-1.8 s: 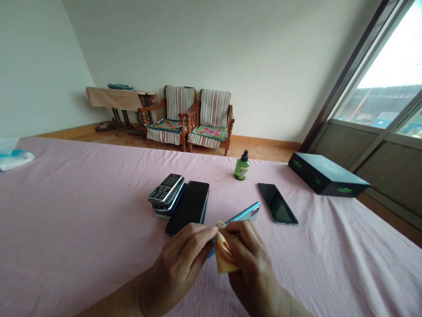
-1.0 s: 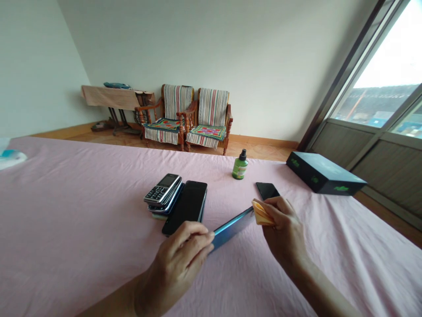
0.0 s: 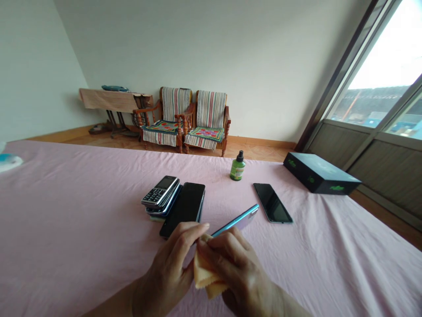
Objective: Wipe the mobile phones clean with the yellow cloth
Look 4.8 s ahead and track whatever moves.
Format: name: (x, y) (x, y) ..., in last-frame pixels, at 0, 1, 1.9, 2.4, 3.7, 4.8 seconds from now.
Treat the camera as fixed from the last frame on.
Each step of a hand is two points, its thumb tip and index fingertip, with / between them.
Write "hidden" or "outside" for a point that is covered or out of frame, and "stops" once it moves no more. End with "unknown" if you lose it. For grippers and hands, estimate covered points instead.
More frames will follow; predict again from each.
yellow cloth: (207, 270) (257, 226) (253, 234) (251, 234) (252, 230) (260, 223)
left hand: (199, 249)/(207, 229) (200, 239)/(208, 244) (197, 237)/(206, 239) (198, 237)/(207, 240) (199, 237)/(207, 241) (198, 235)/(206, 234)
right hand: (215, 263)/(194, 248) (260, 227)/(246, 216) (257, 231)/(239, 218) (255, 234)/(239, 224) (258, 231)/(239, 215) (252, 213)/(257, 225)

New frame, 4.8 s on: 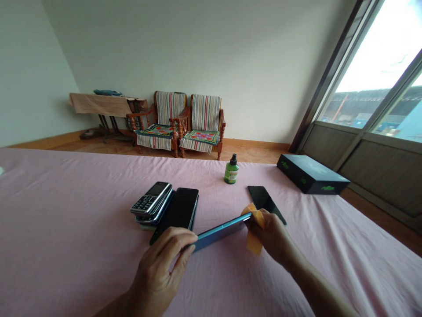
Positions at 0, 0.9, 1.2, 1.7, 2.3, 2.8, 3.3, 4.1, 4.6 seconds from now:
blue smartphone: (219, 232) (212, 245) (205, 248) (206, 253) (214, 230) (211, 237) (210, 230) (212, 233) (214, 230)
yellow cloth: (254, 228) (229, 231) (221, 225) (222, 229) (207, 252) (241, 219) (233, 236) (242, 223) (245, 232)
left hand: (189, 244)/(198, 243) (199, 262)/(201, 239) (193, 251)/(198, 230) (203, 234)/(208, 226) (200, 233)/(205, 224) (201, 230)/(211, 217) (194, 221)/(199, 207) (193, 227)/(199, 212) (190, 227)/(190, 213)
right hand: (246, 218)/(251, 230) (248, 224)/(229, 235) (236, 223)/(213, 224) (240, 226)/(212, 208) (232, 242)/(212, 213) (249, 224)/(231, 199) (226, 226)/(228, 247) (231, 216)/(234, 231) (232, 232)/(239, 237)

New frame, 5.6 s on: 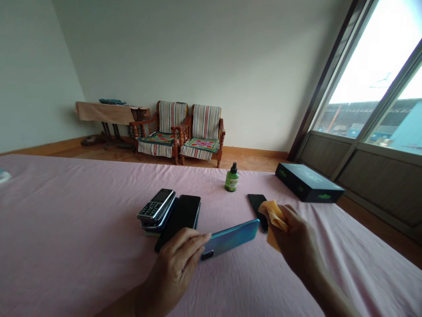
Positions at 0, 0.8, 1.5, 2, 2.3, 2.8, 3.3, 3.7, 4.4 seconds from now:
blue smartphone: (228, 240) (224, 240) (220, 243) (220, 243) (231, 237) (223, 243) (226, 239) stops
yellow cloth: (274, 221) (229, 247) (238, 244) (236, 241) (207, 258) (239, 241) (262, 225) (261, 238) (262, 242)
left hand: (200, 247)/(214, 238) (202, 250)/(210, 242) (201, 250)/(206, 238) (201, 250)/(207, 244) (199, 254)/(201, 235) (202, 250)/(212, 243) (202, 247)/(210, 241) (200, 247)/(209, 241) (200, 246)/(208, 238)
right hand: (270, 219)/(263, 215) (240, 247)/(224, 230) (246, 245)/(229, 228) (245, 243)/(230, 228) (219, 259)/(200, 245) (245, 243)/(230, 228) (258, 220)/(256, 223) (257, 231)/(261, 238) (254, 232)/(262, 240)

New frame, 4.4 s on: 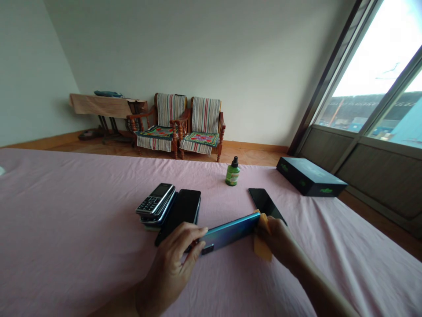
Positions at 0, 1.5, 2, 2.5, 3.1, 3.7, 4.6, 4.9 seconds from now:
blue smartphone: (228, 233) (218, 228) (219, 229) (218, 228) (220, 229) (217, 226) (234, 235) (227, 232)
yellow cloth: (262, 236) (268, 250) (218, 265) (248, 248) (217, 270) (250, 253) (251, 249) (248, 239)
left hand: (200, 241)/(208, 234) (201, 240)/(209, 236) (206, 249)/(215, 244) (204, 242)/(212, 239) (206, 249)/(216, 245) (204, 239)/(211, 236) (212, 262)/(223, 256) (220, 277)/(236, 250)
right hand: (255, 226)/(262, 234) (268, 247)/(264, 233) (230, 274)/(214, 251) (258, 250)/(244, 229) (232, 277)/(215, 249) (244, 250)/(241, 245) (237, 236)/(235, 239) (235, 235)/(234, 236)

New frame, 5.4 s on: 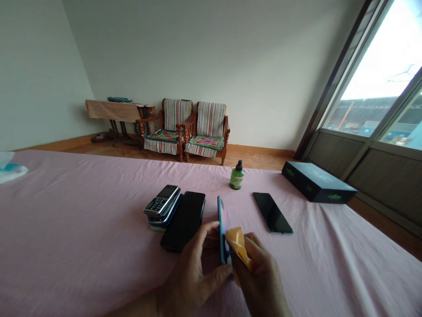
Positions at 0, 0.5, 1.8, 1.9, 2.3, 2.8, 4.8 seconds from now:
blue smartphone: (223, 232) (224, 241) (224, 249) stops
yellow cloth: (239, 247) (248, 231) (223, 213) (222, 212) (225, 237) (227, 234) (212, 220)
left hand: (232, 269)/(226, 228) (218, 268)/(219, 229) (219, 281)/(228, 282) (219, 281)/(227, 281) (218, 282)/(224, 285) (219, 285)/(224, 287) unknown
right hand: (230, 246)/(228, 257) (247, 235)/(242, 242) (227, 215)/(221, 222) (226, 214)/(221, 222) (232, 239)/(222, 246) (230, 239)/(224, 247) (215, 220)/(210, 226)

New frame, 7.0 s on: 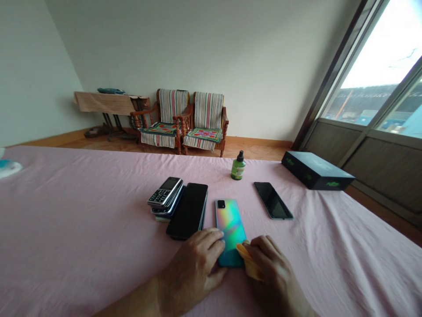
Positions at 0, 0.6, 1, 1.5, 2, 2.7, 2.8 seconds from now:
yellow cloth: (249, 261) (232, 212) (227, 209) (224, 204) (229, 211) (217, 204) (222, 200)
left hand: (222, 267)/(232, 248) (224, 272)/(233, 249) (225, 274)/(230, 253) (224, 272)/(230, 255) stops
right hand: (252, 260)/(236, 255) (236, 212)/(227, 215) (233, 210)/(223, 212) (231, 206)/(219, 205) (233, 209)/(225, 210) (220, 201)/(215, 206) (226, 201)/(220, 205)

